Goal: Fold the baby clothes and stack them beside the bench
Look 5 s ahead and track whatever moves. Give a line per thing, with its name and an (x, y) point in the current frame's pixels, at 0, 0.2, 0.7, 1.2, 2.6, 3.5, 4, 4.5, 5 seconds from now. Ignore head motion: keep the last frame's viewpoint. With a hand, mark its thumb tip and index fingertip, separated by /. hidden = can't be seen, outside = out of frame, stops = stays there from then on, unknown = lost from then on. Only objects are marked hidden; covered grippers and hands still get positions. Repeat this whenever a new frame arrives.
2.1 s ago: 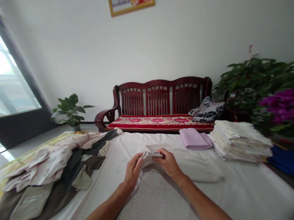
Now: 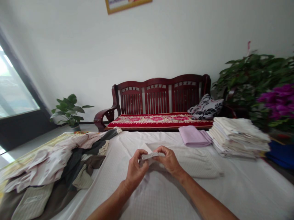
white ribbed baby pants: (185, 161) (184, 161) (159, 155) (160, 157) (159, 158) (158, 158) (159, 158) (166, 157) (172, 159)
left hand: (148, 160)/(147, 154) (152, 158)/(150, 154) (110, 137)/(110, 139) (120, 144)/(122, 139) (121, 150)/(120, 143) (114, 142)/(115, 140) (114, 148)/(110, 148) (144, 142)/(144, 139) (164, 161)/(161, 144)
right hand: (152, 156)/(155, 155) (151, 154)/(154, 156) (166, 155)/(164, 148) (165, 157)/(165, 149) (195, 160)/(197, 151) (197, 159)/(197, 150) (201, 156)/(199, 151) (181, 155)/(176, 151) (162, 147)/(161, 147)

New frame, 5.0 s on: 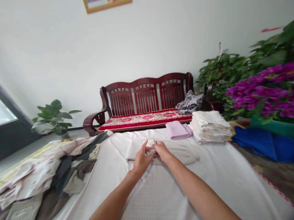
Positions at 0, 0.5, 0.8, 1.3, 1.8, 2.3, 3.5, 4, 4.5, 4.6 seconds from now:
white ribbed baby pants: (158, 152) (155, 149) (161, 151) (165, 153) (166, 153) (166, 153) (166, 153) (166, 152) (153, 150) (151, 153)
left hand: (151, 155)/(148, 140) (135, 160)/(141, 149) (138, 161)/(145, 151) (141, 162)/(149, 156) (143, 162)/(149, 162) (143, 164)/(150, 163) (154, 148)/(152, 141) (149, 146)/(147, 147) (136, 145)/(133, 144) (129, 148)/(127, 146)
right hand: (149, 143)/(148, 143) (164, 139)/(163, 137) (177, 143)/(175, 140) (187, 148)/(186, 142) (190, 148)/(189, 142) (191, 149)/(189, 142) (181, 152)/(179, 144) (187, 148)/(192, 149) unknown

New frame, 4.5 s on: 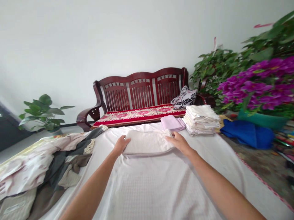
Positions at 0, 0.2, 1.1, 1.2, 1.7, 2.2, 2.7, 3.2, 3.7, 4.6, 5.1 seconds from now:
left hand: (131, 138)/(129, 138) (125, 142)/(123, 140) (123, 157)/(126, 153) (124, 156)/(126, 153) (126, 155)/(128, 150) (123, 153)/(126, 151) (122, 157)/(126, 155) (122, 158)/(126, 156) (121, 159)/(126, 158) (138, 148)/(137, 140) (130, 145)/(128, 144)

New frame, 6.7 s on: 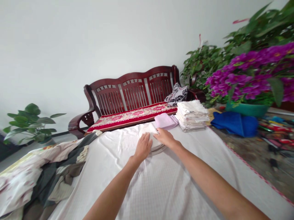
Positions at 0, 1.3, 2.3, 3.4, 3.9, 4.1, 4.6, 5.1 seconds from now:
white ribbed baby pants: (152, 138) (153, 139) (146, 147) (142, 148) (142, 148) (142, 148) (140, 141) (141, 147)
left hand: (151, 140)/(151, 133) (165, 151)/(158, 135) (133, 141)/(131, 138) (131, 136)/(133, 136) (138, 140)/(133, 141) (139, 138)/(135, 142) (138, 145)/(141, 138) (147, 155)/(148, 143)
right hand: (154, 134)/(156, 132) (163, 131)/(162, 138) (160, 133)/(156, 132) (150, 146)/(146, 139) (148, 152)/(143, 148) (148, 151)/(143, 148) (155, 134)/(147, 136) (150, 139)/(147, 141)

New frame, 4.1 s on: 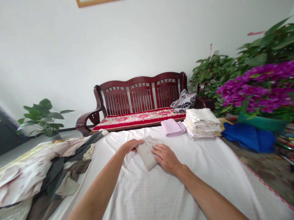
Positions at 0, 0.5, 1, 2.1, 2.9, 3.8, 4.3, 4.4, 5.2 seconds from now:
white ribbed baby pants: (149, 152) (148, 144) (148, 151) (149, 152) (168, 118) (171, 122) stops
left hand: (146, 141)/(141, 146) (145, 149)/(148, 142) (154, 160)/(155, 148) (145, 151)/(144, 148) (142, 149)/(139, 146) (142, 150)/(140, 147) (143, 151)/(141, 147) (143, 151)/(142, 148) (145, 152)/(144, 151)
right hand: (155, 156)/(150, 152) (162, 139)/(154, 141) (157, 144)/(154, 146) (156, 146)/(158, 141) (169, 114)/(169, 111) (175, 118)/(174, 114) (165, 121)/(166, 116) (165, 124)/(166, 120) (167, 126)/(166, 122)

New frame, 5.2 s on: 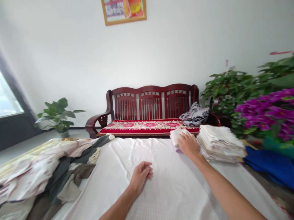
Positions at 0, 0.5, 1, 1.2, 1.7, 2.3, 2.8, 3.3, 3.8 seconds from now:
pale pink striped baby garment: (78, 147) (78, 147) (78, 147) (75, 148) (71, 144) (108, 168) (108, 169) (118, 174) (117, 170)
left hand: (152, 166)/(151, 165) (132, 165)/(135, 162) (60, 155)/(63, 145) (61, 157)/(62, 152) (63, 143)/(57, 143) (95, 152)/(100, 150) (106, 149)/(107, 150) (124, 159)/(129, 154) (83, 167)/(93, 159)
right hand: (178, 140)/(177, 135) (169, 169)/(167, 163) (170, 169)/(167, 162) (170, 169)/(167, 163) (170, 170)/(167, 164) (170, 169)/(167, 163) (170, 169)/(167, 163) (172, 168)/(168, 163) (172, 169)/(167, 167)

